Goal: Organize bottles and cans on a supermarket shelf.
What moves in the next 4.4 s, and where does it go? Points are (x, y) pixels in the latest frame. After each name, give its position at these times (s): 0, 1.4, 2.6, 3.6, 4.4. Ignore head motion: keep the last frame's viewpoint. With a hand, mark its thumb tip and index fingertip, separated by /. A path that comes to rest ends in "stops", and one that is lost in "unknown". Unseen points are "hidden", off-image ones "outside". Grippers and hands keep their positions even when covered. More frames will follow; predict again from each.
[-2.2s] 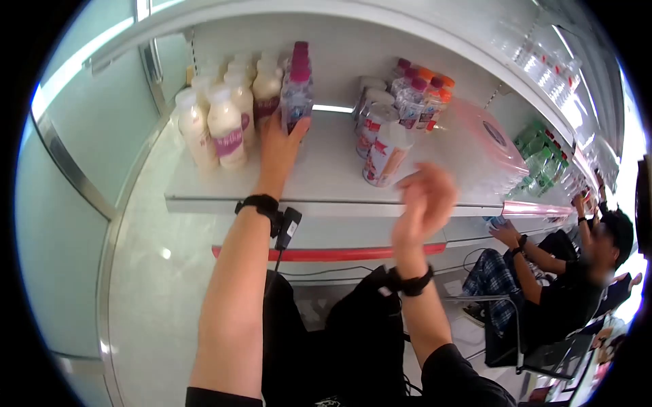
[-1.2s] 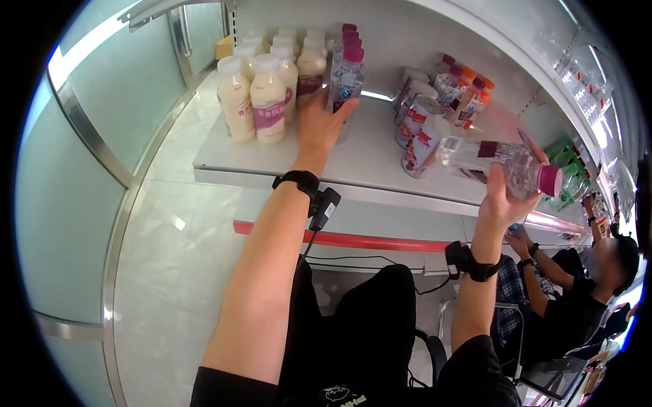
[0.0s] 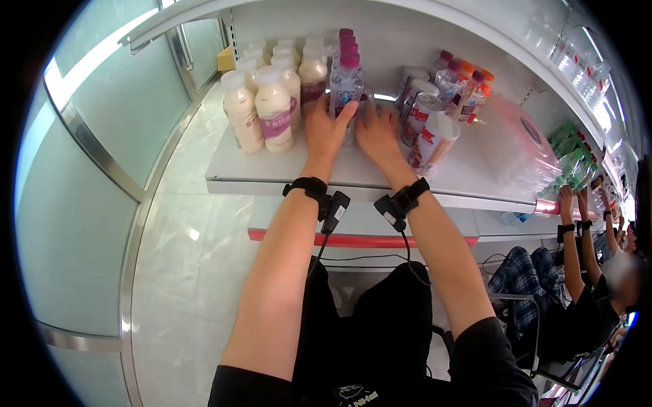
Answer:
clear water bottle with magenta cap: hidden hidden (390, 118) (369, 74) (371, 58)
left hand: (356, 101)/(335, 94) (317, 89)/(327, 95) (324, 90)/(329, 90) (343, 120)/(326, 116) (332, 114)/(321, 109)
right hand: (357, 118)/(370, 102) (352, 109)/(364, 96) (386, 144)/(413, 127) (361, 104)/(371, 94) (379, 95)/(401, 72)

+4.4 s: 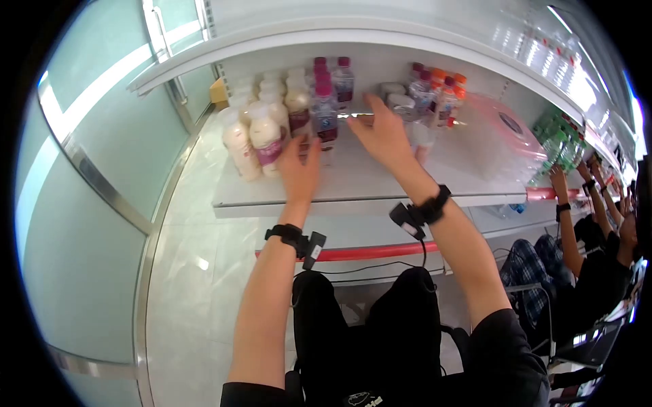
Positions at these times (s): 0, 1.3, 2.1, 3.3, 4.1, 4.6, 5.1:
clear water bottle with magenta cap: (324, 120) (324, 120) (324, 121) (335, 124) (349, 117) (350, 113) (347, 108)
clear water bottle with magenta cap: (443, 101) (421, 148) (359, 123) (347, 92) (345, 70) stops
clear water bottle with magenta cap: (322, 79) (322, 79) (322, 79) (322, 79) (322, 79) (329, 111) (326, 108)
left hand: (317, 138)/(307, 134) (350, 167)/(339, 149) (332, 148)/(312, 130) (338, 152)/(322, 136) (346, 151)/(336, 139) (330, 144)/(315, 133) (332, 141)/(314, 124)
right hand: (355, 116)/(372, 91) (396, 176)/(414, 162) (346, 156)/(372, 142) (348, 129)/(359, 130) (358, 159)/(364, 144) (354, 143)/(360, 137) (351, 138)/(359, 131)

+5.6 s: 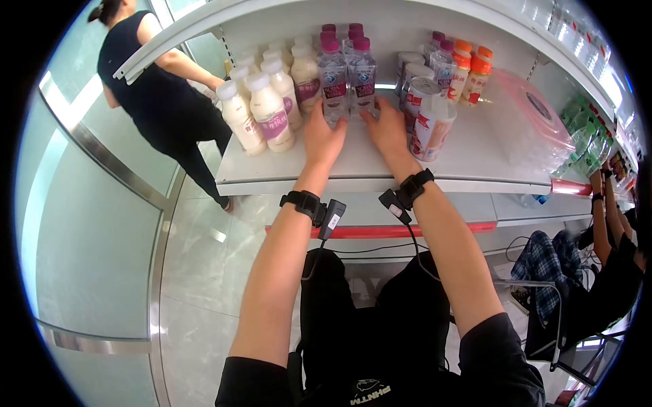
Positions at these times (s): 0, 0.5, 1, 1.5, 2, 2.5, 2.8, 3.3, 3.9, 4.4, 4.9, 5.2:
clear water bottle with magenta cap: (362, 79) (361, 78) (367, 76) (359, 47) stops
clear water bottle with magenta cap: (333, 80) (333, 77) (337, 77) (328, 46) stops
clear water bottle with magenta cap: (442, 65) (442, 65) (442, 65) (439, 69) (474, 88) (348, 113) (334, 93) (335, 93) (335, 89) (335, 95) stops
clear water bottle with magenta cap: (433, 45) (433, 45) (433, 45) (433, 45) (433, 45) (433, 45) (434, 54) (446, 65) (434, 107) (369, 96) (365, 93) (363, 93)
left hand: (346, 114)/(326, 94) (346, 107)/(331, 86) (344, 113)/(329, 92) (336, 129)/(334, 128) (342, 132)/(334, 129) (361, 142)/(334, 114) (336, 120)/(315, 95) (336, 120)/(319, 97) (338, 121)/(318, 101) (345, 121)/(317, 97) (344, 119)/(317, 102) (339, 113)/(322, 109)
right hand: (363, 110)/(375, 95) (360, 114)/(370, 90) (375, 111)/(386, 89) (440, 48)/(440, 35) (479, 67)/(480, 46) (349, 84)/(348, 59) (437, 35)/(438, 24) (443, 51)/(442, 40) (460, 73)/(451, 36) (360, 126)/(379, 94) (366, 130)/(378, 108) (434, 126)/(468, 117)

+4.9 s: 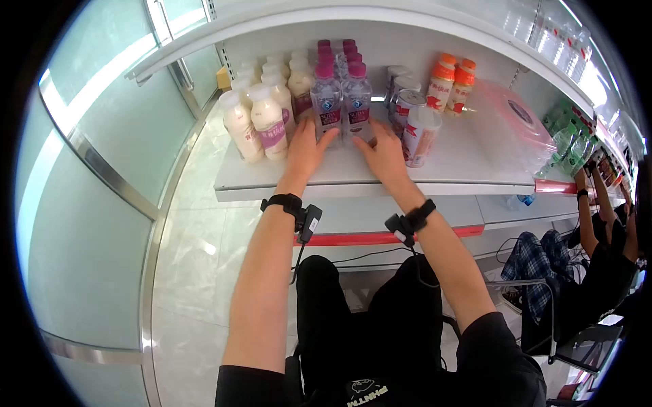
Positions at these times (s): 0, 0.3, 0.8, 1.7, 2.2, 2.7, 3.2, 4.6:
white and red can with plastic lid: (420, 136) (420, 138) (396, 127) (379, 96) (376, 84) (376, 79) (376, 72) (376, 72)
left hand: (337, 129)/(312, 113) (333, 122)/(316, 120) (332, 120)/(317, 120) (330, 118)/(318, 112) (327, 117)/(318, 109) (323, 116)/(316, 109) (325, 116)/(316, 110) (328, 118)/(318, 111)
right hand: (358, 138)/(369, 118) (420, 133)/(452, 124) (388, 145)/(407, 136) (374, 124)/(371, 110) (363, 116)/(355, 99) (371, 90)/(360, 89) (409, 111)/(433, 98) (431, 75)/(455, 65)

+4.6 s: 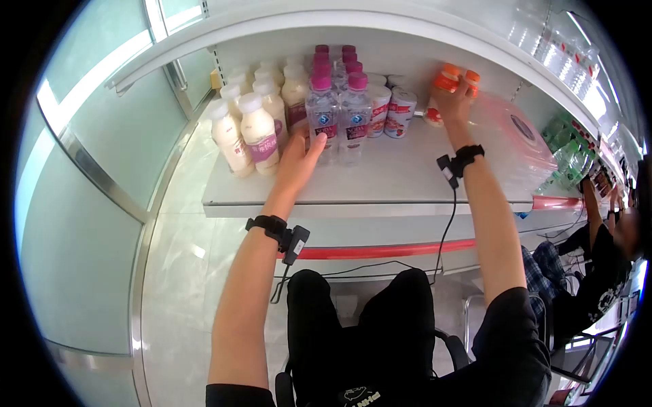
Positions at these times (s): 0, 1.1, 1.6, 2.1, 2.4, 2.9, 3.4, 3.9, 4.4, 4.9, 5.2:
clear water bottle with magenta cap: (322, 117) (318, 82) stops
orange-capped drink bottle: (441, 95) (417, 163) (377, 170) (340, 180) (299, 149) (313, 142) stops
orange-capped drink bottle: (468, 89) (468, 89) (468, 89) (468, 89) (468, 89) (468, 89) (468, 89) (461, 99) (460, 103) (405, 152) (372, 145)
left hand: (323, 133)/(312, 123) (334, 143)/(303, 113) (385, 181)/(365, 142) (354, 188)/(328, 150) (321, 159)/(279, 125) (329, 168)/(306, 141) (333, 170)/(307, 139) (332, 168)/(305, 139) stops
right hand: (433, 87)/(458, 76) (406, 173)/(432, 141) (386, 180)/(405, 138) (432, 151)/(439, 139) (431, 153)/(437, 142) (417, 163)/(419, 160) (410, 172)/(413, 162) (455, 86)/(480, 74) (453, 90)/(475, 83) (404, 158)/(402, 131) (366, 134)/(382, 105)

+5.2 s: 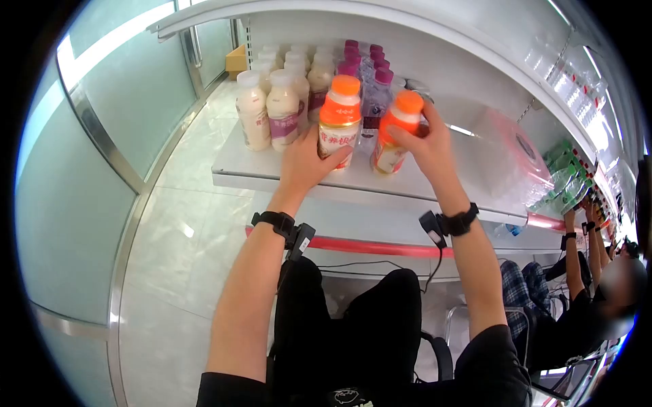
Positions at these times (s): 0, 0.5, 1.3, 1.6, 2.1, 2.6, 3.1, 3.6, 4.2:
white and red can with silver top: (415, 113) (415, 113) (415, 113) (415, 115) (454, 127) (470, 119) stops
white and red can with plastic lid: (399, 107) (399, 107) (399, 107) (399, 107) (399, 107) (399, 107) (399, 107) (399, 107) (404, 93)
white and red can with plastic lid: (417, 88) (417, 88) (417, 88) (417, 88) (417, 88) (417, 88) (423, 109) (480, 135) (490, 140)
orange-capped drink bottle: (396, 132) (381, 130) stops
left hand: (351, 147)/(327, 125) (351, 149)/(327, 125) (351, 151)/(326, 122) (351, 151)/(322, 117) (348, 150)/(323, 120) (350, 149)/(323, 121) (349, 151)/(322, 119) (436, 215)/(440, 181) (421, 106)/(411, 82)
right hand: (390, 124)/(406, 101) (373, 120)/(394, 99) (379, 150)/(397, 134) (410, 114)/(431, 107) (443, 126)/(461, 128) (433, 106)/(452, 102) (420, 106)/(440, 88) (478, 130)/(485, 117) (470, 158)/(466, 156)

